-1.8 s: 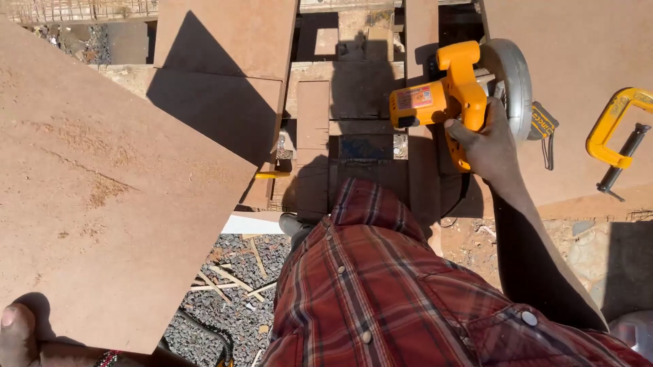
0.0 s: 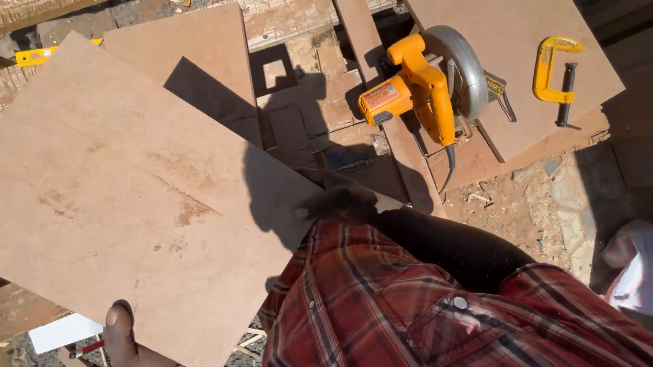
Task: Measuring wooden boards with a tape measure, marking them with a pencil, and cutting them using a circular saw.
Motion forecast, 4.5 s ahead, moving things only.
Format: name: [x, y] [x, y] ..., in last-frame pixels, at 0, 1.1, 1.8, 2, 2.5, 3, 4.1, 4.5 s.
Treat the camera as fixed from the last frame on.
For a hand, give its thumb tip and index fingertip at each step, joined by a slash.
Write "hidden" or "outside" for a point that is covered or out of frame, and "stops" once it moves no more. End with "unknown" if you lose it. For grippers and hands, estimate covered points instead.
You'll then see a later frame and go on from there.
brown MDF board with a scratch: [153, 204] outside hidden hidden hidden hidden hidden hidden
yellow C-clamp: [263, 207] [263, 207] [263, 207] [263, 207] [267, 205] [253, 208] stops
red pencil: hidden [153, 345] [182, 285] [214, 202] [220, 230] [225, 258] [228, 230] [222, 204]
right hand: [293, 212]/[274, 185] outside unknown

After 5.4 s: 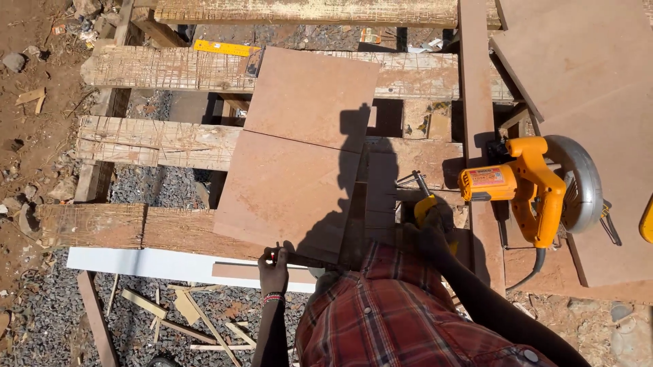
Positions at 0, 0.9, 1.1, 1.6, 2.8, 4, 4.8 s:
small square MDF board: [289, 194] [279, 193] [279, 205] [305, 197] [579, 83] stops
rectangular MDF board with sawdust streaks: [311, 104] [311, 104] [311, 104] [311, 104] [296, 146] [267, 205] [259, 208]
yellow C-clamp: [428, 209] [418, 220] stops
red pencil: [276, 252] [288, 251] [267, 266] [240, 242] [271, 246] [213, 317] [242, 283]
left hand: [285, 246]/[266, 254] [297, 250]/[273, 246] [276, 268]/[274, 261] [251, 236]/[248, 258] [285, 243]/[274, 250] [224, 310]/[225, 312] unknown
right hand: [399, 214]/[412, 206] [328, 180]/[345, 157] [334, 194]/[354, 192] [342, 202]/[338, 207] [515, 110]/[501, 99] [296, 285]/[297, 289] [612, 216]/[617, 197]

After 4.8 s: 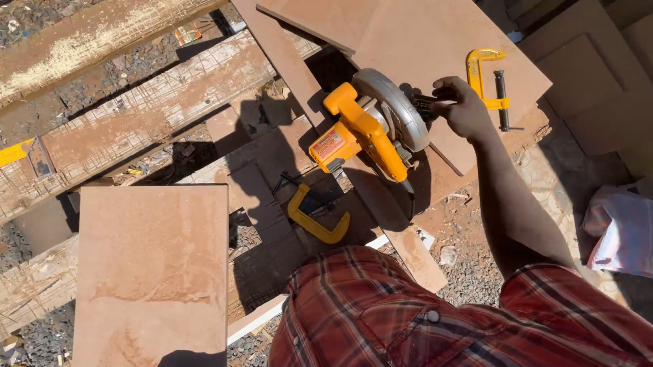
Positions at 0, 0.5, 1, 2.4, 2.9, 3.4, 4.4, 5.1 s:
red pencil: outside [177, 348] hidden outside outside outside [235, 274] [192, 314]
yellow and black tape measure: [423, 105] [446, 29] [235, 262] outside outside outside outside outside
right hand: [437, 112]/[433, 92] [419, 41]/[436, 33] [231, 299]/[237, 264] [211, 176]/[220, 182] outside outside [205, 289]/[213, 297] [185, 330]/[179, 329]

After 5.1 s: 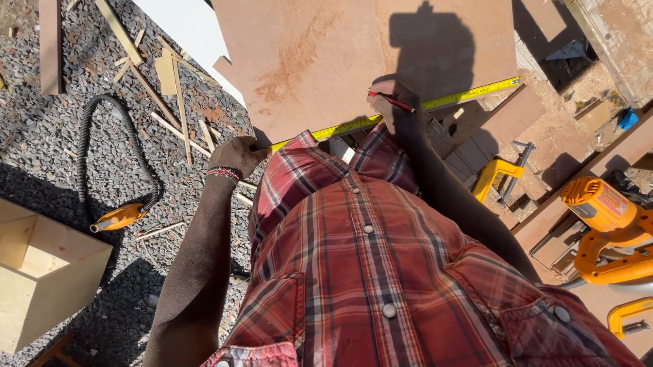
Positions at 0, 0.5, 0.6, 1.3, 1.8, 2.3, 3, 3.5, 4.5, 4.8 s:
red pencil: [393, 101] [368, 60] [370, 58] [383, 41] [381, 40] [387, 36] [388, 36] [396, 30] [401, 25] [406, 20]
right hand: [372, 96]/[370, 89] [350, 65]/[350, 68] [351, 64]/[352, 67] [363, 51]/[364, 51] [355, 50]/[358, 54] [362, 44]/[364, 45] [370, 45]/[368, 47] [375, 38]/[377, 39] [383, 28]/[384, 28] [387, 24]/[388, 25]

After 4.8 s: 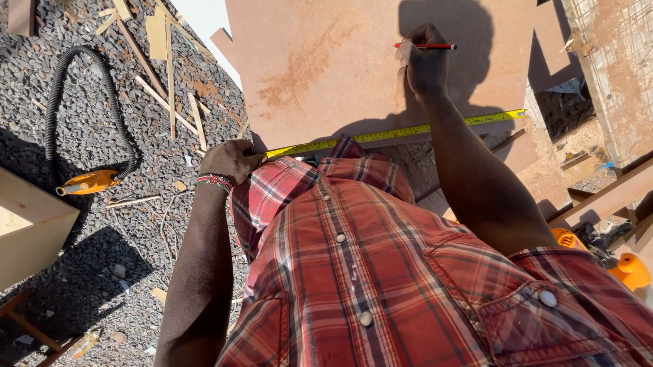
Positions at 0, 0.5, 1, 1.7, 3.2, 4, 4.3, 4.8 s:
red pencil: [426, 46] [427, 42] [435, 36] [440, 37] [458, 30] stops
yellow and black tape measure: [245, 160] [246, 159] [246, 160] [243, 161] [242, 177] [233, 172] stops
right hand: [406, 45]/[408, 47] [405, 47]/[410, 46] [414, 39]/[416, 39] [419, 38]/[421, 35] [435, 30]/[438, 28] [438, 27]/[436, 28] [439, 32]/[439, 30] [441, 28]/[443, 28]

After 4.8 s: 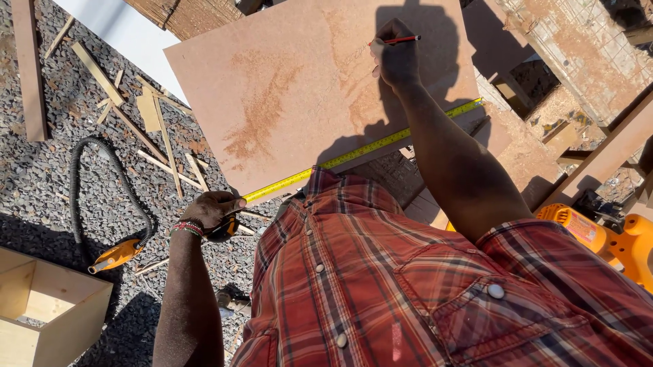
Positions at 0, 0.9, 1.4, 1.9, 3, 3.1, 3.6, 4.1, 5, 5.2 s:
red pencil: [396, 41] [402, 38] [405, 37] [401, 36] [416, 30] [419, 32] [416, 32] [423, 33] [430, 34] [430, 34]
right hand: [377, 45]/[378, 46] [379, 41]/[381, 41] [382, 40]/[385, 40] [381, 37]/[382, 38] [394, 36]/[395, 32] [396, 34]/[398, 32] [394, 35]/[397, 34] [402, 31]/[402, 31] [407, 27]/[409, 28] [407, 27]/[408, 29]

